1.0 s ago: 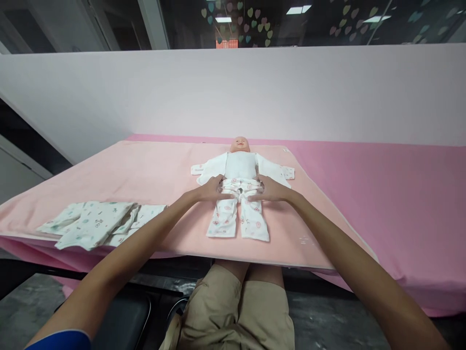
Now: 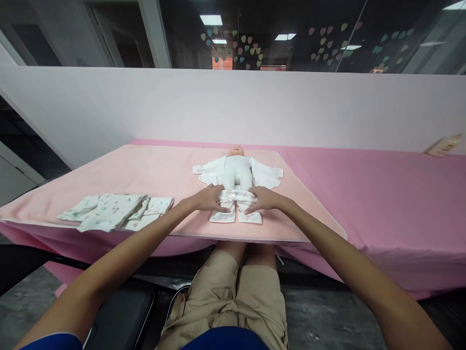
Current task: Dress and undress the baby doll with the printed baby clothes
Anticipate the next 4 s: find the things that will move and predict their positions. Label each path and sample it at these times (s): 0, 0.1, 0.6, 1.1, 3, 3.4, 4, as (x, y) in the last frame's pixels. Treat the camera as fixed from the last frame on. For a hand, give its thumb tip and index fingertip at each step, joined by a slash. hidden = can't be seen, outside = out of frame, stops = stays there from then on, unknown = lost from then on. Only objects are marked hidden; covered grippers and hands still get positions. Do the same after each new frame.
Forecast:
pink-printed baby pants: (237, 205) (237, 206) (237, 220) (248, 225) (151, 142) (134, 178) (137, 179)
left hand: (229, 211)/(223, 197) (229, 213)/(222, 198) (226, 223)/(220, 217) (233, 159)/(222, 168) unknown
right hand: (245, 213)/(253, 200) (245, 215)/(255, 204) (249, 218)/(250, 217) (267, 166)/(278, 175) (194, 161)/(197, 159) (195, 178)/(197, 174) (224, 164)/(227, 157)

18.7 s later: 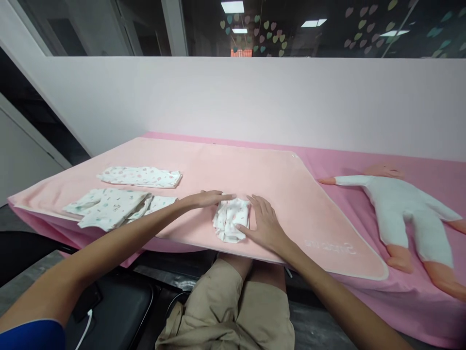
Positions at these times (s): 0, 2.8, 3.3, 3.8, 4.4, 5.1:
pink-printed baby shirt: (232, 219) (128, 173) stops
dark smartphone: (87, 300) hidden hidden hidden (111, 279) (111, 278)
right hand: (239, 225)/(244, 200) (198, 297)/(197, 304) (194, 293)/(194, 300) (155, 274)/(155, 278) (118, 269)/(120, 262) (113, 270)/(118, 262)

